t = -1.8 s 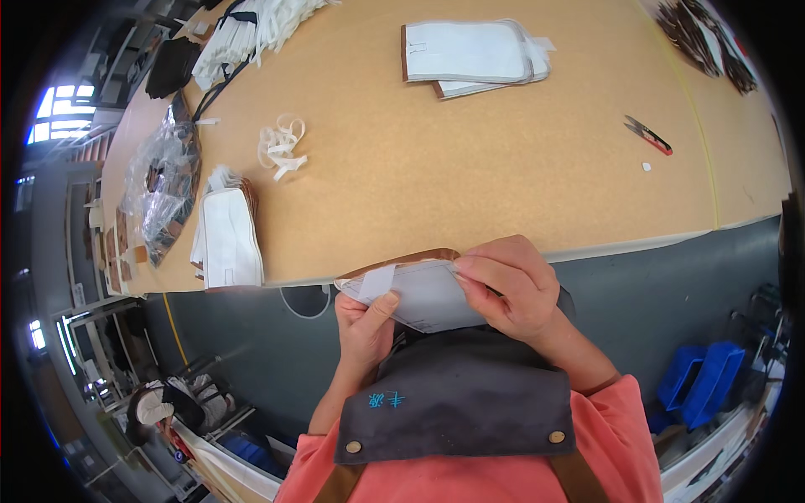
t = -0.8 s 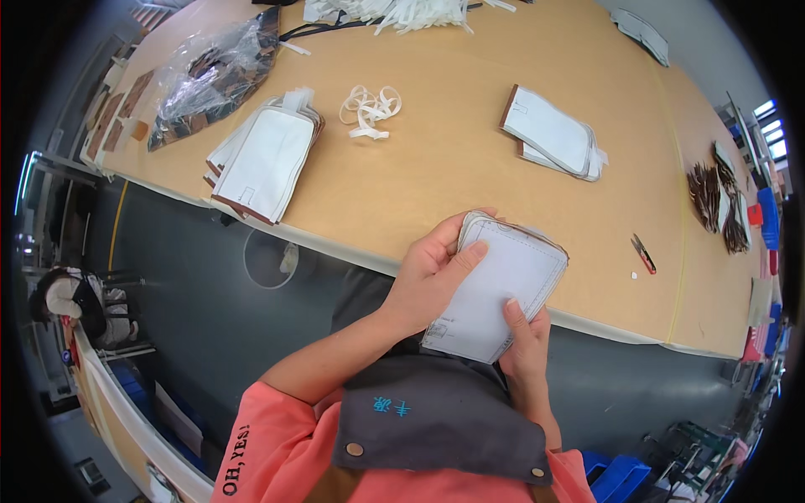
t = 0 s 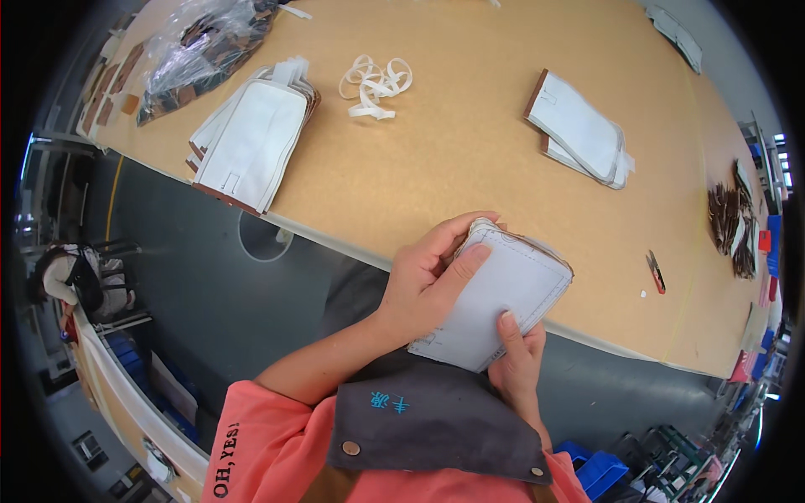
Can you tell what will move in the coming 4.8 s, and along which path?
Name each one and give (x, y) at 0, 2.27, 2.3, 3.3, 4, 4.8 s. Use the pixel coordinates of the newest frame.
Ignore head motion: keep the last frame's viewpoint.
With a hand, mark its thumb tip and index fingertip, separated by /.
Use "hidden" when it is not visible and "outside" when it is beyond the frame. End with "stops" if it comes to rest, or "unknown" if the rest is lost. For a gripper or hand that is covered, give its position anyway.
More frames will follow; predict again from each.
pale pattern template board: (493, 296) (525, 315) (526, 315) (473, 322) (482, 360) (415, 348)
brown leather panel with white lining: (528, 241) hidden hidden (512, 256) (501, 352) (464, 357)
left hand: (478, 252)/(489, 218) (462, 321)/(468, 278) (462, 322)/(468, 277) (446, 313)/(455, 282) (473, 357)/(492, 352) (445, 370)/(470, 351)
right hand: (505, 314)/(503, 288) (534, 332)/(536, 297) (536, 333)/(537, 299) (510, 332)/(562, 292) (481, 360)/(496, 327) (470, 345)/(476, 329)

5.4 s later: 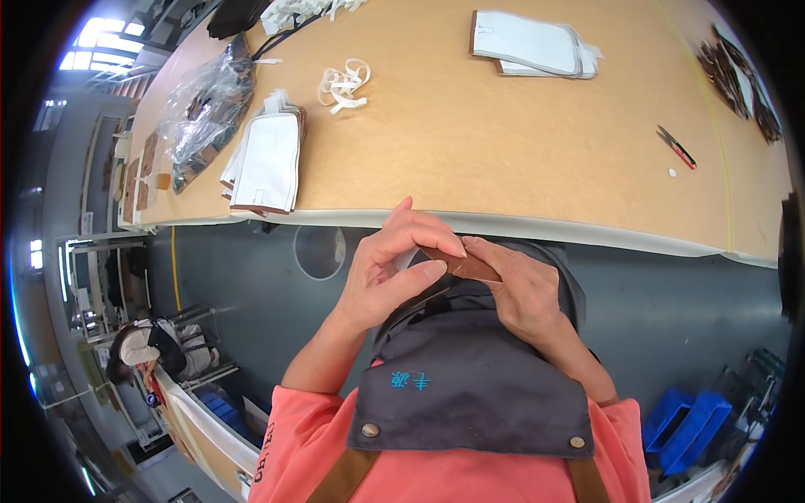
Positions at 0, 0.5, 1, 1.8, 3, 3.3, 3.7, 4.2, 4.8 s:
pale pattern template board: (413, 260) (411, 257) (414, 265) (414, 271) (481, 250) (515, 244) (506, 238) (525, 216) (549, 184)
brown leather panel with white lining: (465, 265) (461, 263) (456, 263) (458, 270) (499, 239) (523, 220) (517, 210) (514, 188) (538, 145)
left hand: (443, 271)/(450, 258) (439, 268)/(446, 257) (441, 276)/(445, 254) (440, 283)/(445, 259) (452, 247)/(431, 201) (448, 229)/(421, 196) (453, 223)/(436, 208) (481, 214)/(452, 190) (473, 205)/(415, 141)
right hand: (484, 269)/(477, 244) (480, 271)/(474, 243) (478, 270)/(473, 242) (480, 270)/(472, 246) (528, 258)/(531, 240) (543, 258)/(549, 232) (554, 254)/(564, 224) (560, 223)/(559, 190) (578, 185)/(565, 156)

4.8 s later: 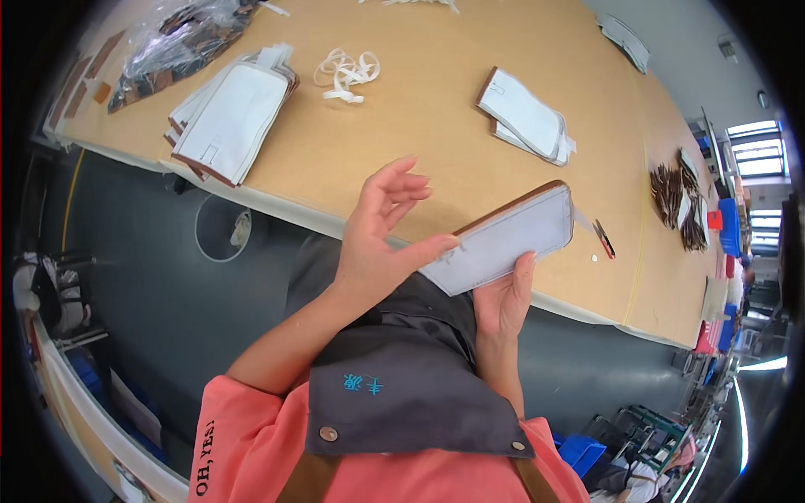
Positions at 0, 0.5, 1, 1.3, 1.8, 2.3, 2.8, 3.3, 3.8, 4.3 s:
pale pattern template board: (503, 244) (464, 231) (432, 285) (433, 291) (429, 283) (472, 250) (481, 257) (498, 259) (514, 269) (491, 254)
brown leather panel with white lining: (506, 209) (477, 192) hidden hidden hidden hidden hidden (474, 241) (505, 256) (471, 231)
left hand: (452, 249)/(419, 170) (423, 222)/(428, 199) (420, 261)/(419, 194) (415, 257)/(406, 208) (405, 283)/(385, 232) (404, 275)/(402, 241) (415, 299)/(419, 271) (426, 312)/(430, 277) (439, 320)/(449, 285) (411, 295)/(424, 261)
right hand: (531, 253)/(523, 224) (581, 252)/(594, 224) (471, 244)/(475, 211) (469, 269)/(489, 236) (452, 282)/(482, 245) (508, 252)/(519, 228) (520, 264)/(531, 236) (534, 271)/(541, 241) (542, 269)/(535, 242) (525, 258)/(517, 238)

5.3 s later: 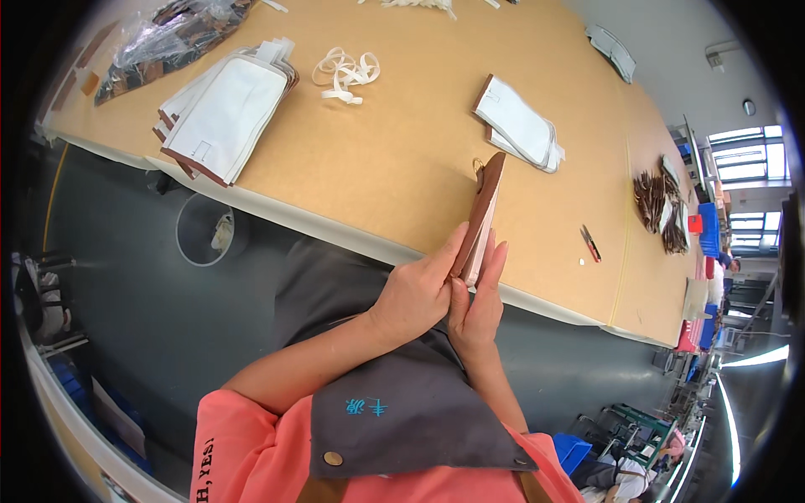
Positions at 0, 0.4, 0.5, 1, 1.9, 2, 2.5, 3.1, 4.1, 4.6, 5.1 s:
pale pattern template board: (482, 239) (489, 241) (485, 242) (506, 216) (552, 219) stops
brown leather panel with white lining: (478, 216) (479, 217) (475, 213) (430, 204) (398, 209) (400, 207) (421, 205) (430, 190) (425, 218) stops
left hand: (455, 276)/(459, 223) (457, 280)/(460, 224) (453, 272)/(461, 222) (391, 223)/(391, 189) (359, 228)/(360, 210) (346, 230)/(361, 220) (348, 225)/(391, 227) (374, 240)/(377, 213) (455, 191)/(466, 172) (454, 189)/(467, 170) (451, 185)/(469, 170)
right hand: (452, 277)/(500, 240) (461, 285)/(502, 255) (460, 277)/(502, 247) (519, 259)/(531, 244) (520, 256)/(542, 231) (496, 253)/(526, 221) (492, 180)/(480, 175) (492, 154)/(483, 148) (478, 181)/(481, 179) (476, 180)/(482, 178) (480, 197)/(487, 195)

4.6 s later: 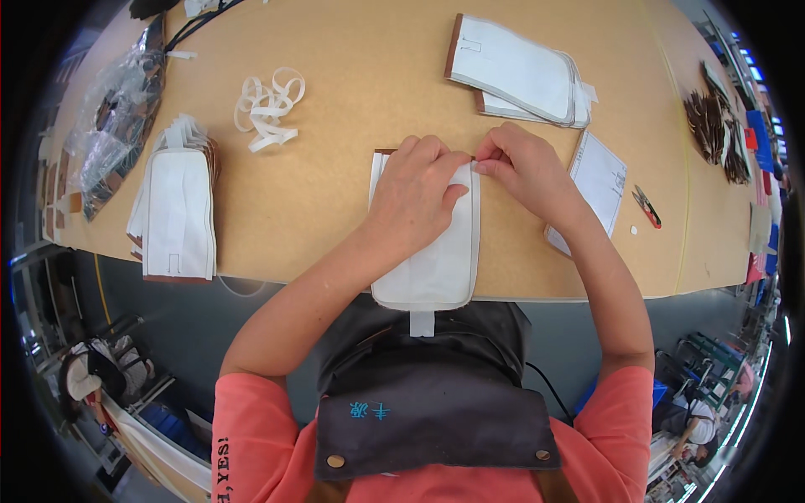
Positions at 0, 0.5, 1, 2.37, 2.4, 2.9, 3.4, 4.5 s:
left hand: (454, 188)/(464, 159) (450, 184)/(467, 159) (467, 207)/(479, 183) (463, 175)/(457, 167) (463, 175)/(457, 166) (469, 163)/(457, 150) (331, 159)/(331, 149) (378, 147)/(380, 150)
right hand: (482, 164)/(490, 159) (490, 193)/(497, 189) (504, 217)/(510, 205) (473, 270)/(470, 242) (474, 270)/(471, 242) (474, 268)/(471, 240) (476, 239)/(471, 211) (396, 153)/(405, 148)

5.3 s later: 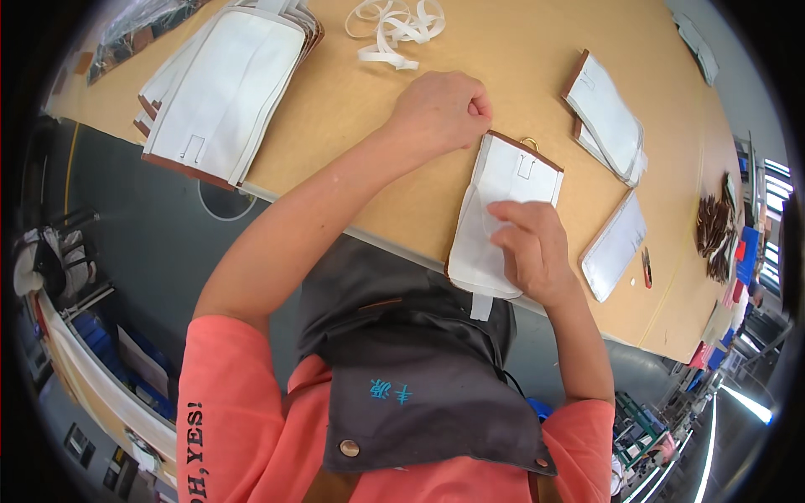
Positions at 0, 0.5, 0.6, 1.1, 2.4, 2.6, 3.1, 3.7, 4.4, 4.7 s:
left hand: (481, 121)/(474, 121) (472, 166)/(470, 159) (468, 167)/(468, 159) (467, 172)/(468, 158) (433, 297)/(440, 266) (433, 297)/(440, 265) (438, 294)/(446, 255) (446, 287)/(455, 245) (445, 272)/(456, 233) (455, 259)/(468, 219)
right hand: (502, 226)/(507, 226) (482, 189)/(491, 169) (475, 188)/(483, 174) (482, 253)/(488, 247) (458, 223)/(464, 216) (459, 222)/(464, 215) (476, 200)/(485, 198) (474, 201)/(484, 196) (490, 168)/(500, 164) (489, 171)/(498, 164)

